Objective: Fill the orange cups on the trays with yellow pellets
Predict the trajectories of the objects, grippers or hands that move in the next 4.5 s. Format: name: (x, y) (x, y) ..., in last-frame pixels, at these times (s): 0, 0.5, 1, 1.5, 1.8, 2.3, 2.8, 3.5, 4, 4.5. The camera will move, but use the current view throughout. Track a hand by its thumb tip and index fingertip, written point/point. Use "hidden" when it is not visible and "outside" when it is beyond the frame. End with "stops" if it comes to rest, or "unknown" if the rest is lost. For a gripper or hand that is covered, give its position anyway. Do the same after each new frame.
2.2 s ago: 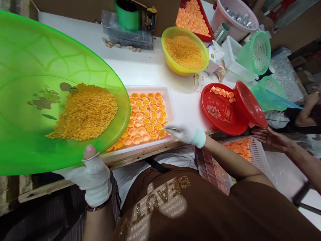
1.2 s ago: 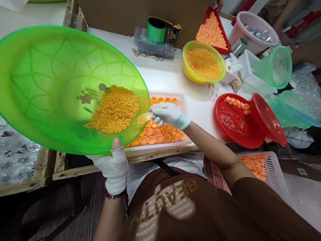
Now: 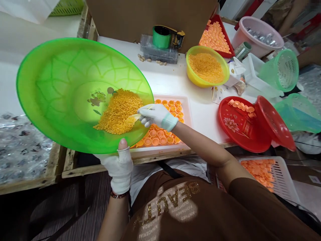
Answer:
small pale plastic spoon: (137, 116) (166, 115) (135, 119) (150, 120) (168, 127) (142, 115) (141, 121) (158, 121) (128, 121) (161, 127)
left hand: (126, 141)/(102, 136) (126, 140)/(99, 135) (127, 140)/(103, 137) (128, 140)/(103, 137) (127, 140)/(104, 135) (128, 141)/(102, 136) (128, 141)/(102, 136) (128, 141)/(99, 136) (128, 141)/(93, 136) (127, 140)/(104, 137)
right hand: (138, 111)/(138, 114) (168, 114)/(165, 117) (135, 116)/(132, 120) (151, 114)/(152, 116) (169, 126)/(166, 127) (142, 113)/(140, 117) (143, 115)/(143, 117) (160, 118)/(157, 121) (129, 115)/(130, 116) (161, 126)/(160, 128)

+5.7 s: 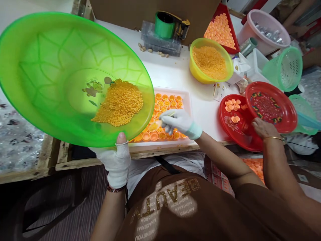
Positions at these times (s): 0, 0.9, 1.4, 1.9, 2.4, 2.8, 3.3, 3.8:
large green plastic bowl: (77, 80) (79, 83) (80, 85) (21, 81) (52, 91) (6, 98) (5, 97) (4, 96)
small pale plastic spoon: (161, 120) (126, 113) (156, 97) (99, 112) (164, 94) (155, 97) (105, 99) (113, 101)
left hand: (126, 134)/(99, 129) (124, 135)/(97, 130) (118, 133)/(93, 128) (96, 139)/(53, 135) (101, 146)/(93, 145) (89, 148)/(77, 152) unknown
right hand: (160, 119)/(158, 121) (128, 107)/(128, 108) (160, 91)/(159, 94) (100, 104)/(100, 107) (166, 89)/(165, 90) (158, 97)/(160, 104) (105, 98)/(104, 102) (115, 92)/(116, 95)

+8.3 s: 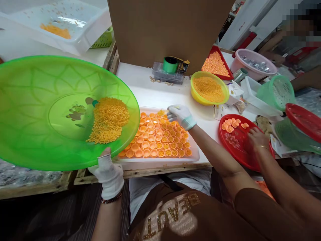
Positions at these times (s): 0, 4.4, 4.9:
small pale plastic spoon: (165, 112) hidden (164, 120)

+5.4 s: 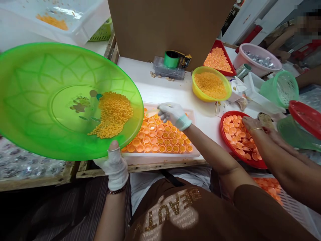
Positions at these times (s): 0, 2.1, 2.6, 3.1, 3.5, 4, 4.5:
large green plastic bowl: (69, 102) (74, 99) (72, 100) (71, 100) (77, 101) (70, 102) (62, 103)
small pale plastic spoon: (156, 111) (125, 122) (167, 127) (149, 117) (121, 123) (157, 107) (142, 104)
right hand: (159, 107)/(157, 110) (126, 115)/(128, 118) (169, 126)/(167, 127) (152, 112)/(150, 114) (122, 117)/(122, 119) (158, 104)/(157, 105) (144, 101)/(142, 103)

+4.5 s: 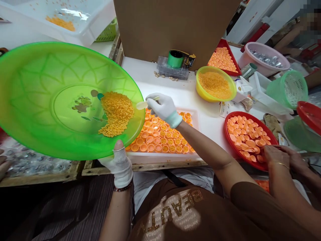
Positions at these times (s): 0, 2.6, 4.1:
small pale plastic spoon: (146, 104) (162, 115) (151, 117)
right hand: (149, 101)/(146, 102) (163, 113)/(160, 116) (153, 116)/(151, 120)

